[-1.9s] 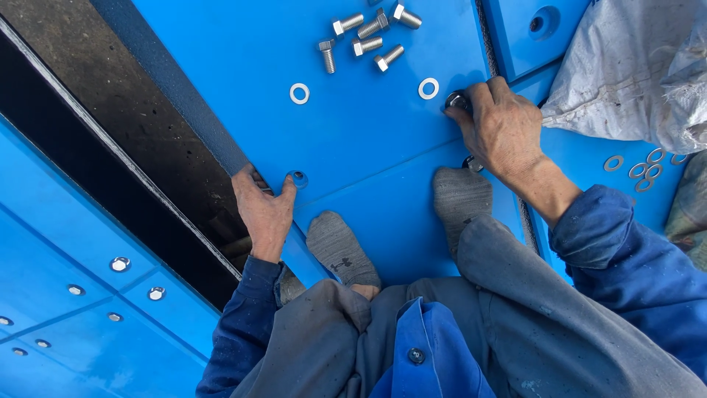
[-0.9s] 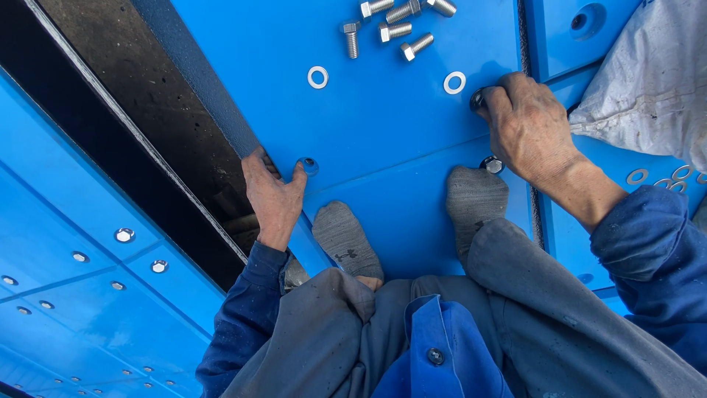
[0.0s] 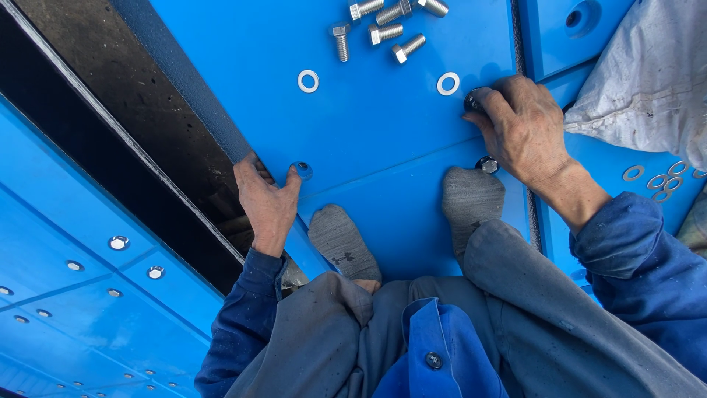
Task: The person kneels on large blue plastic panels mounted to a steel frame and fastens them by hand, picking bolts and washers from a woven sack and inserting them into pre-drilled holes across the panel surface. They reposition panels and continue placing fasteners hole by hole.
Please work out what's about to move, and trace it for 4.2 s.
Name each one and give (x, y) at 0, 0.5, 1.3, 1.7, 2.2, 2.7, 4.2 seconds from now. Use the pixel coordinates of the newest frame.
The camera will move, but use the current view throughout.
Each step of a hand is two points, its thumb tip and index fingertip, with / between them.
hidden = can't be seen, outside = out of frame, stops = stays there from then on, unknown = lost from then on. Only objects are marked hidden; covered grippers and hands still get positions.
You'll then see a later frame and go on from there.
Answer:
right hand: (468, 118)/(482, 96) (462, 115)/(496, 100) (472, 115)/(490, 100) (477, 112)/(494, 96) (474, 124)/(495, 112) (496, 122)/(513, 113) (471, 113)/(497, 109)

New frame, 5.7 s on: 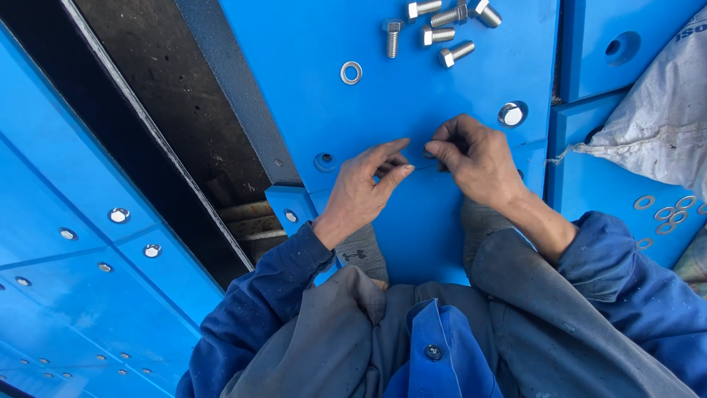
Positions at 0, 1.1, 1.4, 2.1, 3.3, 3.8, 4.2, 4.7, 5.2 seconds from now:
steel hex bolt: (456, 53) (408, 143) (371, 161) (318, 164) (322, 161) stops
flat steel washer: (429, 153) (330, 161) (325, 157) hidden hidden hidden hidden hidden hidden
left hand: (406, 168)/(404, 142) (328, 179)/(322, 166) (340, 184)/(324, 162) (312, 196)/(294, 177) (313, 185)/(303, 170) (335, 175)/(315, 166) (334, 165)/(318, 169) (328, 175)/(321, 158) (333, 170)/(315, 165)
right hand: (435, 145)/(446, 136) (397, 170)/(401, 153) (368, 183)/(375, 157) (322, 176)/(313, 165) (322, 174)/(334, 164) (376, 174)/(366, 157) (416, 184)/(408, 156) stops

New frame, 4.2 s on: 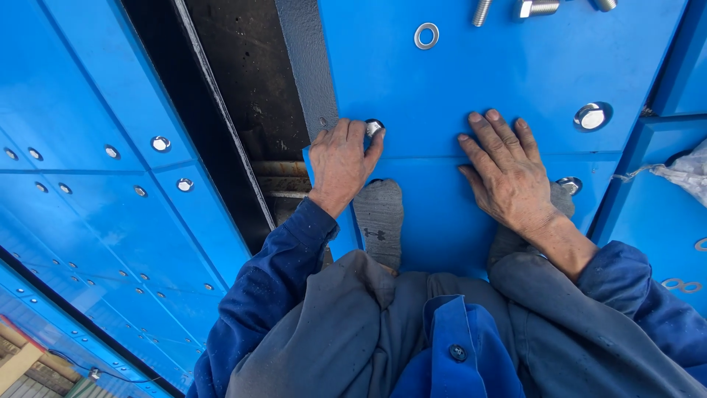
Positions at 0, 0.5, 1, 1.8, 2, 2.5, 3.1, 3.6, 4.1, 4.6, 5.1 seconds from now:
steel hex bolt: (604, 3) (604, 3) (604, 3) (604, 3) (604, 3) (604, 3) (604, 3) (607, 12) (629, 10) (650, 21) (513, 83)
flat steel washer: (426, 36) (426, 36) (426, 36) (426, 36) (426, 36) (426, 36) (426, 36) (426, 36) (426, 36) (430, 36) (399, 60)
left hand: (381, 135)/(363, 136) (373, 143)/(370, 124) (380, 139)/(362, 130) (374, 138)/(374, 123) (377, 138)/(367, 126) (368, 140)/(372, 130) (383, 137)/(385, 121) outside outside (432, 54)/(430, 28) (411, 64)/(399, 38)
right hand: (463, 171)/(462, 140) (466, 169)/(463, 143) (467, 167)/(464, 143) (467, 167)/(463, 140) (468, 167)/(464, 141) (469, 170)/(465, 143) (557, 76)/(579, 38) (600, 23)/outside (625, 20)/(657, 9) (651, 14)/(666, 0) (524, 95)/(528, 67)

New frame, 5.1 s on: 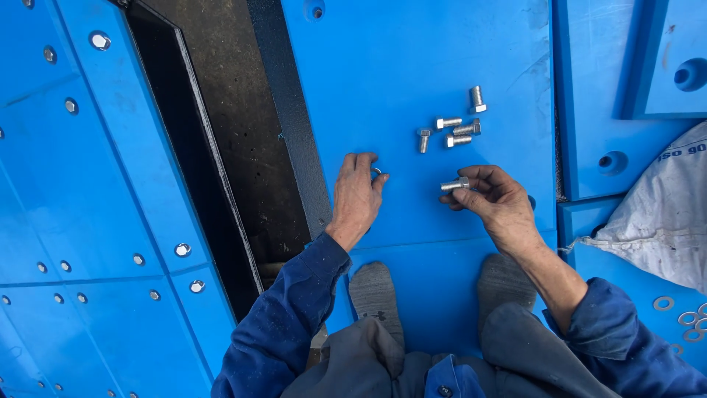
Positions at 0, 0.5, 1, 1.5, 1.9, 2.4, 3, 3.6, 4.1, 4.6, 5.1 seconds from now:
steel hex bolt: (455, 185) (452, 202) (437, 209) (431, 199) (432, 186) (462, 97) outside outside outside outside outside
flat steel washer: (376, 174) (377, 186) (378, 184) (411, 193) (429, 183) (465, 97) hidden hidden hidden hidden hidden
left hand: (384, 176)/(374, 160) (381, 196)/(369, 183) (384, 190)/(372, 178) (407, 190)/(410, 186) (419, 180)/(423, 175) (398, 85)/(392, 68) (309, 9)/outside (310, 12)/outside stops
right hand: (462, 192)/(461, 174) (457, 211)/(457, 194) (446, 220)/(446, 204) (433, 214)/(440, 197) (435, 202)/(440, 184) (461, 112)/(469, 91) outside outside outside outside outside

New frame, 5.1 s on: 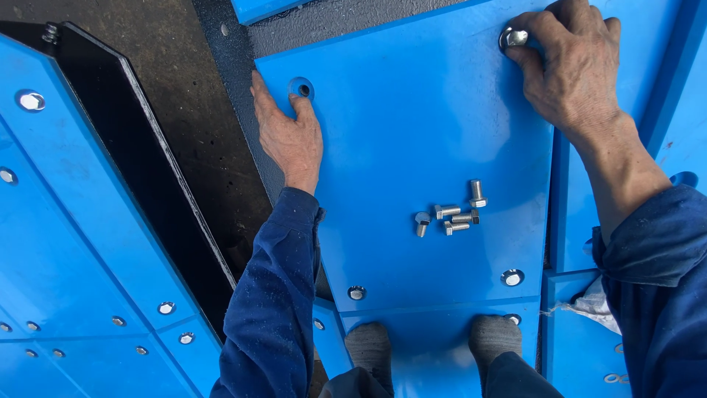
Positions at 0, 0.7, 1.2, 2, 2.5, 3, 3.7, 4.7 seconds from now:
steel hex bolt: (422, 223) (422, 223) (422, 223) (427, 222) (382, 242) (368, 281) (417, 291) (442, 320)
left hand: (296, 94)/(252, 73) (296, 95)/(253, 75) (293, 95)/(253, 73) (434, 241)/(431, 216) (392, 254)/(396, 230) (386, 292)/(377, 275) (422, 308)/(422, 291) (453, 352)/(437, 327)
right hand: (524, 54)/(525, 45) (520, 51)/(538, 28) (510, 63)/(505, 53) (516, 230)/(530, 224) outside/(704, 389) (700, 384)/outside (609, 344)/(634, 345) (462, 339)/(460, 327)

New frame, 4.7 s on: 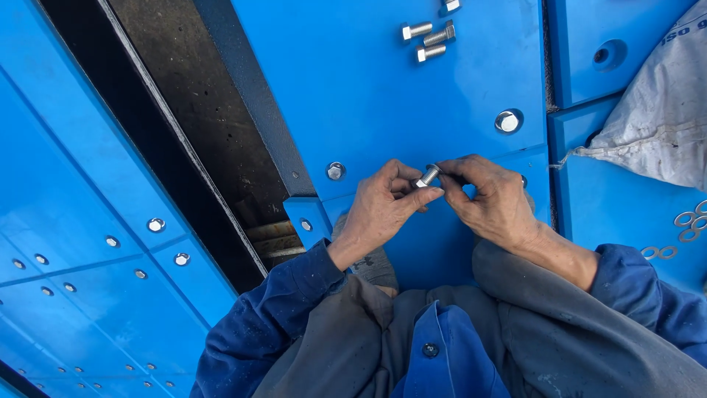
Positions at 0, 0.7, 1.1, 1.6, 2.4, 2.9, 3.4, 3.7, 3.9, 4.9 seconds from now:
steel hex bolt: (426, 178) (406, 160) (381, 98) outside outside outside outside outside outside outside
flat steel washer: (435, 169) (405, 159) (372, 100) outside hidden hidden hidden hidden hidden hidden
left hand: (434, 195)/(419, 182) (411, 170)/(408, 156) (357, 109)/(366, 102) outside (265, 2)/outside outside outside outside outside outside
right hand: (444, 181)/(442, 168) (418, 181)/(412, 159) (378, 117)/(379, 91) outside outside outside outside outside outside outside

